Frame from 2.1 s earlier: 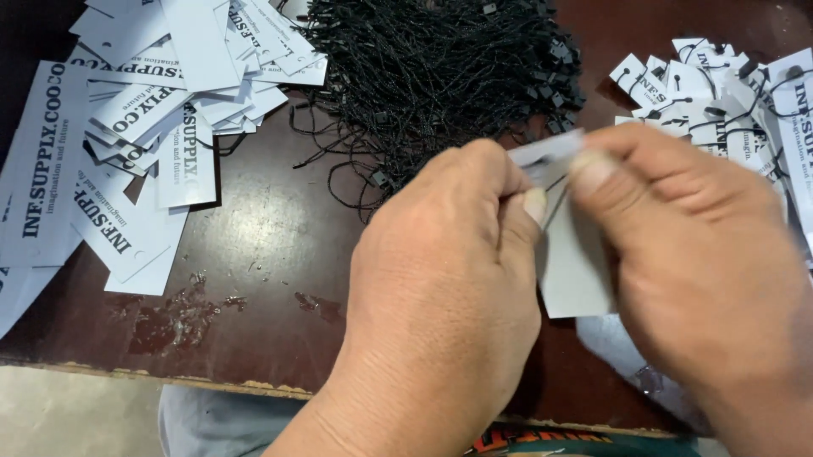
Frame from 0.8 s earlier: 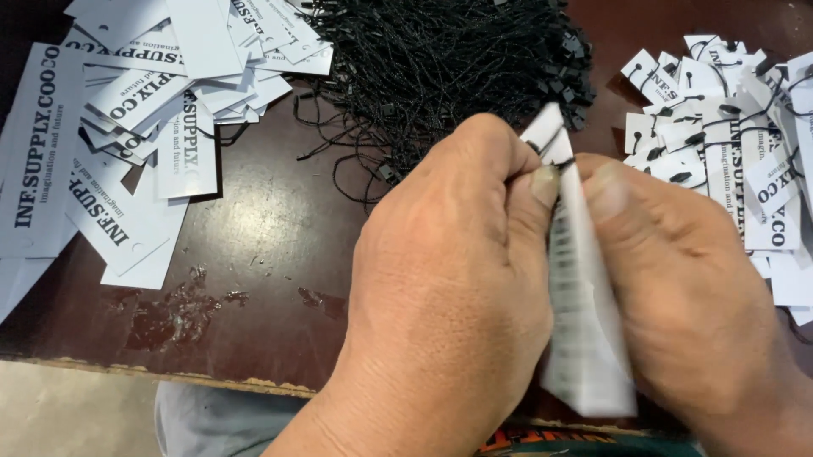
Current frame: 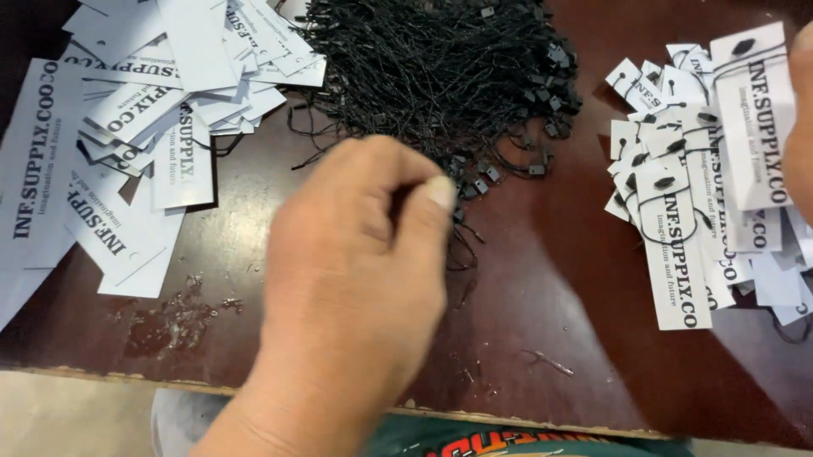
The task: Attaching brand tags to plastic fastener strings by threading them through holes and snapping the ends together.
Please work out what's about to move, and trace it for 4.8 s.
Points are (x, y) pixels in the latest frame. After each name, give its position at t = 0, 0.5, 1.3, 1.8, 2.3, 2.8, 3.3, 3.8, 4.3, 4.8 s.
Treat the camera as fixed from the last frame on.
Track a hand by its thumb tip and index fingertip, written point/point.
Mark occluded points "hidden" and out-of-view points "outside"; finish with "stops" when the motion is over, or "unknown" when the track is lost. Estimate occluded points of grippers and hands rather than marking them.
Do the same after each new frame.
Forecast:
white brand tag with black string: (688, 178) (745, 134) stops
black fastener string: hidden hidden hidden hidden (485, 193) (516, 184) hidden hidden hidden (482, 209)
left hand: (429, 186)/(431, 210) (664, 263)/(601, 339) (489, 240)/(476, 288) (269, 164)/(259, 141) (278, 175)/(271, 160) (441, 197)/(450, 129) (460, 111)/(471, 128) (532, 172)/(509, 193) (397, 161)/(421, 169) (480, 198)/(482, 151)

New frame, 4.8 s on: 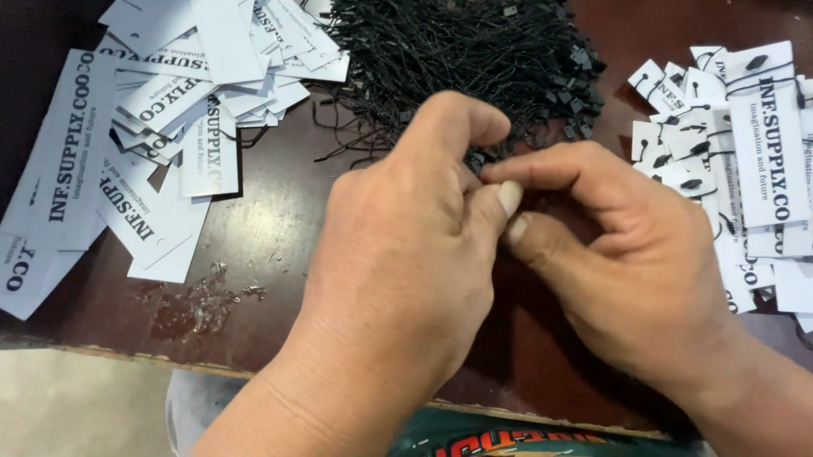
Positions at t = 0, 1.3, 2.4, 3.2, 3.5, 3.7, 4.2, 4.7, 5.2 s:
white brand tag: hidden hidden (367, 103) (510, 211) (502, 224) (505, 235) (502, 233) (516, 245) (518, 260)
black fastener string: (498, 203) (483, 229) (516, 202) (534, 202) (532, 202) (529, 196) (519, 206) stops
left hand: (497, 192)/(499, 146) (469, 188)/(472, 151) (338, 173)/(354, 156) (499, 265)/(525, 165) (487, 265)/(525, 205) (484, 287)/(531, 185) (491, 279)/(516, 179) (505, 298)/(532, 193) (516, 312)/(535, 217)
right hand: (509, 222)/(503, 188) (493, 236)/(489, 236) (526, 200)/(523, 216) (544, 205)/(539, 209) (543, 202)/(537, 215) (540, 196)/(538, 211) (532, 210)/(531, 216) (532, 214)/(527, 223) (537, 212)/(534, 230)

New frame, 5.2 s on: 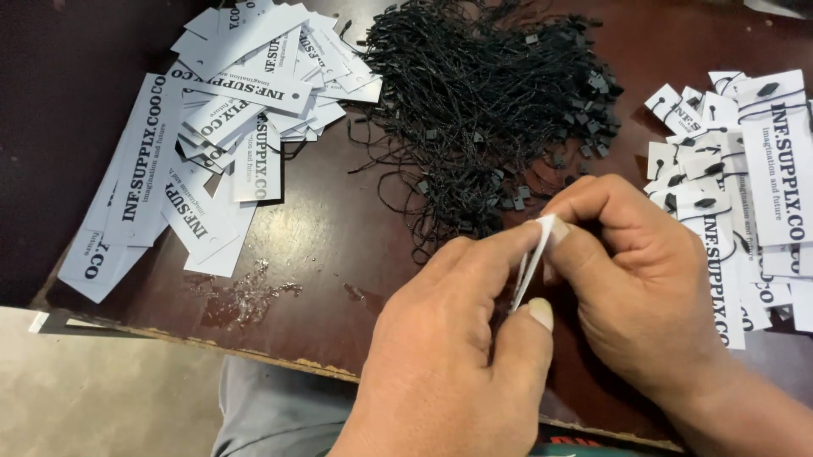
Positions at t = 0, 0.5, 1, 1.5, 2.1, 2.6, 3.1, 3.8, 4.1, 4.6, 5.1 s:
white brand tag: (531, 264) (496, 242) (510, 253) (599, 315) (624, 341) (604, 226) (614, 217) (623, 231) (622, 208) (628, 220) (609, 207)
black fastener string: (534, 217) (534, 216) (531, 220) (549, 228) (574, 190) (592, 162) (569, 177) (613, 171) (605, 153) (615, 201) (596, 206)
left hand: (528, 311)/(548, 225) (495, 267)/(521, 216) (502, 292)/(527, 212) (542, 244)/(538, 239) (570, 194)/(552, 204) (353, 123)/(343, 147) (548, 177)/(542, 187) (649, 117)/(649, 134) (607, 184)/(620, 208) (544, 242)/(550, 247) (616, 244)/(607, 225)
right hand: (551, 223)/(548, 239) (538, 224)/(540, 229) (544, 217)/(542, 226) (562, 220)/(550, 223) (587, 221)/(563, 219) (614, 162)/(603, 172) (604, 181)/(584, 166) (622, 171)/(578, 159) (631, 179)/(577, 140) (638, 177)/(613, 165) (602, 203)/(598, 171)

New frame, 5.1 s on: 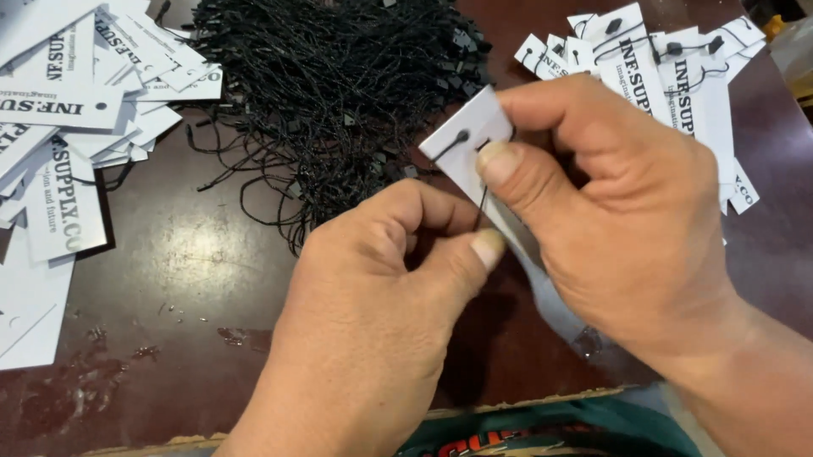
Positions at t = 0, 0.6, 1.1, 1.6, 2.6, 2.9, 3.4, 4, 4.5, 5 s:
white brand tag: (489, 178) (482, 171) (459, 183) (443, 203) (506, 117) stops
black fastener string: (480, 178) (474, 140) (457, 166) (425, 185) (516, 95) stops
left hand: (503, 217)/(493, 197) (455, 198)/(467, 227) (444, 210)/(460, 225) (448, 233)/(462, 237) (259, 167)/(261, 183) (201, 174)/(207, 182) (220, 182)/(230, 187) (220, 184)/(230, 188) (224, 183)/(234, 189) (227, 184)/(237, 191)
right hand: (481, 175)/(470, 140) (499, 145)/(467, 145) (466, 191)/(435, 170) (455, 226)/(429, 191) (609, 82)/(599, 61) (462, 207)/(443, 178) (476, 196)/(466, 146) (501, 148)/(488, 118) (459, 195)/(445, 179) (473, 182)/(469, 166)

